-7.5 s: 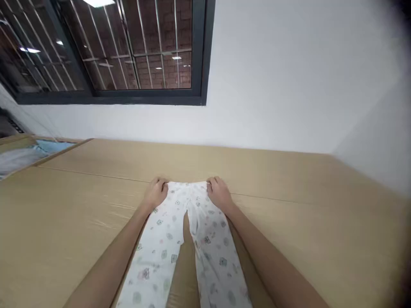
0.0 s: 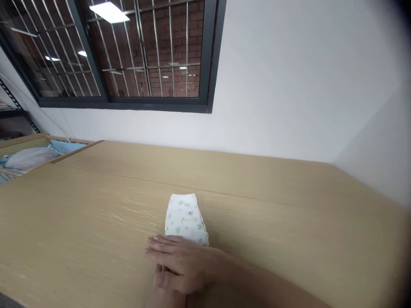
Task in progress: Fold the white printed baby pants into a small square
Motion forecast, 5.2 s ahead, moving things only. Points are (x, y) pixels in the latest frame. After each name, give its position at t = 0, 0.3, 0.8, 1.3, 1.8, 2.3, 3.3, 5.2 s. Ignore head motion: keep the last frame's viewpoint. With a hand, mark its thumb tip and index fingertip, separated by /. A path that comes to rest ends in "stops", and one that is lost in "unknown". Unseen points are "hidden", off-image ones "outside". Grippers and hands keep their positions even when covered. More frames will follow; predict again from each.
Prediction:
white printed baby pants: (186, 224) (183, 223) (185, 225) (186, 218) (183, 207) (184, 205) (186, 205) (194, 204)
left hand: (193, 277)/(189, 258) (193, 277)/(183, 250) (180, 262)/(182, 248) (169, 238)/(176, 232) (167, 204)/(165, 212) (175, 198)/(171, 190) (188, 218)/(179, 197) (195, 240)/(201, 223)
right hand: (156, 285)/(143, 252) (172, 236)/(164, 219) (184, 206)/(178, 193) (204, 235)/(198, 233) (194, 197)/(195, 204) (192, 196)/(191, 187) (190, 206)/(190, 190) (180, 226)/(168, 211)

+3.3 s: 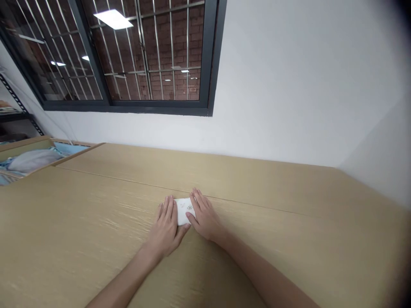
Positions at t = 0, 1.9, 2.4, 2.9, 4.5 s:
white printed baby pants: (184, 211) (191, 212) (189, 217) (189, 218) (141, 255)
left hand: (186, 225)/(177, 202) (192, 249)/(199, 232) (205, 273)/(201, 238) (200, 266)/(202, 233) (134, 262)/(131, 273)
right hand: (188, 213)/(188, 195) (175, 236)/(164, 219) (184, 228)/(176, 216) (194, 211)/(187, 198) (146, 241)/(150, 235)

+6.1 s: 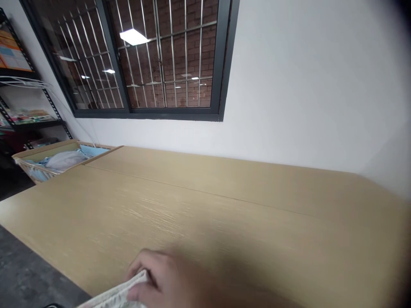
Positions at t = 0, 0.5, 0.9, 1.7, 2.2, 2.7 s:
white printed baby pants: (119, 296) (178, 264) (197, 250) (196, 246) (197, 243) (198, 240)
right hand: (131, 302)/(130, 281) (216, 214)/(212, 214) (224, 201)/(218, 203) (218, 198)/(215, 199) (217, 192)/(214, 193) (216, 187)/(214, 189)

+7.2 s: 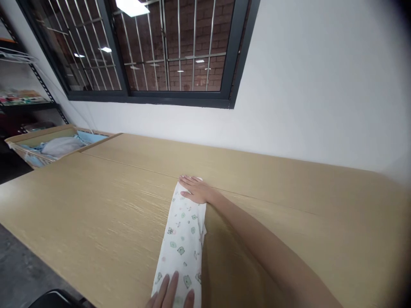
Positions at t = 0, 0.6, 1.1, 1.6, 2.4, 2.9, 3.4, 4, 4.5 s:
white printed baby pants: (183, 242) (191, 240) (196, 242) (201, 245) (201, 224) (199, 219) (198, 223) (199, 221) (198, 209)
right hand: (181, 193)/(178, 181) (203, 281)/(201, 273) unknown

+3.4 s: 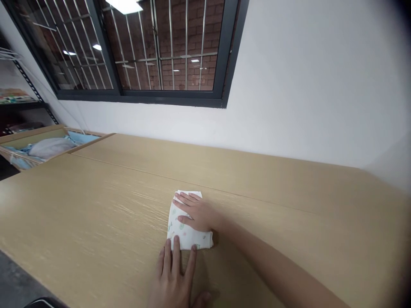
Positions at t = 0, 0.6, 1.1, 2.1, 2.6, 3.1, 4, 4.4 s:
white printed baby pants: (189, 222) (189, 221) (188, 209) (187, 200) stops
left hand: (197, 282)/(193, 246) (170, 253)/(181, 242) (174, 224)/(174, 222) (185, 199)/(178, 187) (196, 216)/(189, 195) (192, 216)/(185, 196) (180, 208)/(169, 191) (185, 214)/(185, 197)
right hand: (179, 219)/(173, 202) (200, 213)/(195, 208) unknown

